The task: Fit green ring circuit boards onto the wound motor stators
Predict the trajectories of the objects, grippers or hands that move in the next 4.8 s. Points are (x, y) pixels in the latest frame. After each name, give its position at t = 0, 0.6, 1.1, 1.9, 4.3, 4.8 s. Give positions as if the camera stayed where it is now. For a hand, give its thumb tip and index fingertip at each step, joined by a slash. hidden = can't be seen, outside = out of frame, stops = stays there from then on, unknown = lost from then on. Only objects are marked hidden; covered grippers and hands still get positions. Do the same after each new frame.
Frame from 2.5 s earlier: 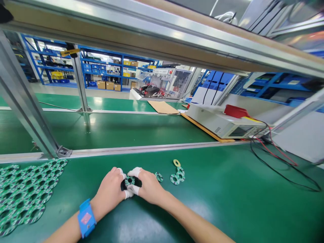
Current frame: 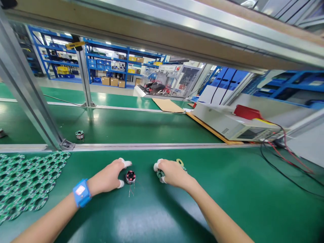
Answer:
wound motor stator: (131, 177) (131, 177) (129, 176) (129, 177) (78, 136) (78, 136)
green ring circuit board: (160, 175) (137, 164) (134, 171) (131, 173) (78, 133) (78, 133)
left hand: (120, 183)/(132, 165) (134, 168)/(130, 178) (133, 183)/(127, 176) (129, 182)/(125, 178) (128, 190)/(139, 173) (132, 187)/(141, 178)
right hand: (166, 178)/(157, 173) (136, 169)/(135, 161) (135, 176)/(133, 169) (132, 180)/(129, 171) (138, 186)/(137, 179) (142, 192)/(135, 197)

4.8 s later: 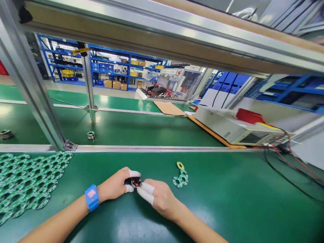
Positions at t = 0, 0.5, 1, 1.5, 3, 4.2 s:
green ring circuit board: (180, 165) (180, 166) (143, 174) (144, 172) (136, 179) (136, 180)
left hand: (132, 188)/(141, 179) (128, 187)/(140, 175) (138, 175)/(139, 180) (137, 187)/(132, 179) (136, 186)/(129, 184) (135, 187)/(129, 184)
right hand: (141, 194)/(135, 199) (181, 164)/(181, 163) (147, 175)/(138, 169) (141, 179)/(141, 170) (136, 184)/(135, 172) (135, 184)/(136, 182)

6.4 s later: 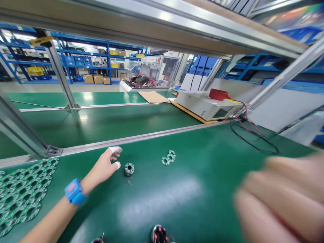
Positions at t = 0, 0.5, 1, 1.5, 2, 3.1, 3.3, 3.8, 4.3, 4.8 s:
wound motor stator: (129, 170) (115, 146) (60, 146) stops
green ring circuit board: (129, 167) (115, 143) (59, 144) stops
green ring circuit board: (166, 161) (166, 161) (166, 161) (166, 161) (166, 161) (134, 167) (136, 165) (129, 169) (126, 171) (123, 171)
left hand: (117, 162)/(122, 149) (117, 147)/(116, 144) (118, 164)/(119, 153) (129, 182)/(131, 158) (128, 178)/(135, 174) (130, 167)/(131, 174) (133, 166)/(132, 171) (133, 179)/(127, 174) stops

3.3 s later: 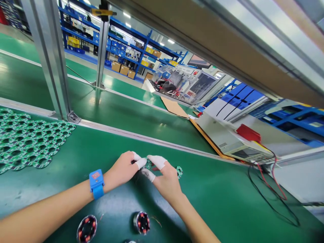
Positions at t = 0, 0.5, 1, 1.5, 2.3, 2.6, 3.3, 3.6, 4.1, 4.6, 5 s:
wound motor stator: hidden (133, 165) (134, 165) (136, 165) (154, 171) (155, 168) (110, 111) (104, 112) stops
wound motor stator: (142, 222) (142, 222) (142, 222) (142, 222) (142, 222) (142, 222) (144, 193) (137, 165) stops
green ring circuit board: (148, 164) (140, 164) (138, 165) (138, 164) (145, 166) (148, 165) (110, 110) (104, 109) stops
green ring circuit board: (179, 173) (179, 173) (179, 173) (179, 173) (179, 173) (179, 173) (179, 173) (179, 173) (179, 173) (179, 173) (170, 165)
left hand: (144, 164)/(140, 167) (135, 175)/(131, 167) (134, 174)/(131, 167) (135, 174)/(130, 168) (130, 169)/(136, 171) (131, 174)/(136, 175) (111, 114)/(108, 115) (121, 151)/(128, 138) (132, 170)/(143, 159) (131, 169)/(142, 159) (133, 153)/(139, 150)
right hand: (146, 167)/(147, 156) (138, 170)/(136, 161) (138, 170)/(137, 159) (138, 170)/(136, 160) (137, 173)/(136, 161) (138, 172)/(135, 163) (143, 199)/(135, 196) (138, 170)/(138, 162) (144, 166)/(138, 169) (159, 174)/(153, 165) (171, 167)/(165, 162)

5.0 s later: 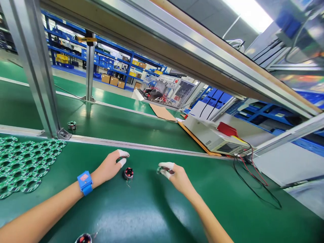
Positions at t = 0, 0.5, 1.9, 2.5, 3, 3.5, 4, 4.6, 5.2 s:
wound motor stator: (129, 173) (128, 170) (127, 170) (135, 168) (136, 170) (102, 128) (89, 123) stops
wound motor stator: hidden hidden hidden hidden hidden (136, 202) (131, 173) stops
green ring circuit board: (161, 169) (136, 164) (129, 167) (135, 166) (136, 168) (103, 126) (89, 121) stops
left hand: (124, 163)/(130, 158) (132, 174)/(128, 170) (127, 178)/(124, 175) (123, 178)/(128, 181) (128, 181)/(132, 174) (104, 132)/(101, 125) (129, 183)/(136, 162) (127, 180)/(137, 168) (126, 179)/(136, 171)
right hand: (161, 171)/(156, 166) (135, 170)/(134, 162) (131, 177)/(126, 169) (133, 179)/(129, 167) (140, 198)/(134, 201) (129, 214)/(126, 212) (132, 183)/(130, 166) (137, 176)/(131, 182) (161, 160)/(159, 157)

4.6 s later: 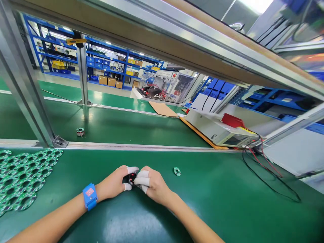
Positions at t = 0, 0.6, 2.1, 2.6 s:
green ring circuit board: (177, 171) (177, 171) (134, 177) (134, 177)
left hand: (129, 187)/(139, 172) (128, 186)/(139, 175) (133, 186)/(127, 179) (131, 185)/(127, 181)
right hand: (140, 181)/(133, 189) (165, 161)/(162, 157) (135, 183)/(133, 173) (135, 182)/(132, 174)

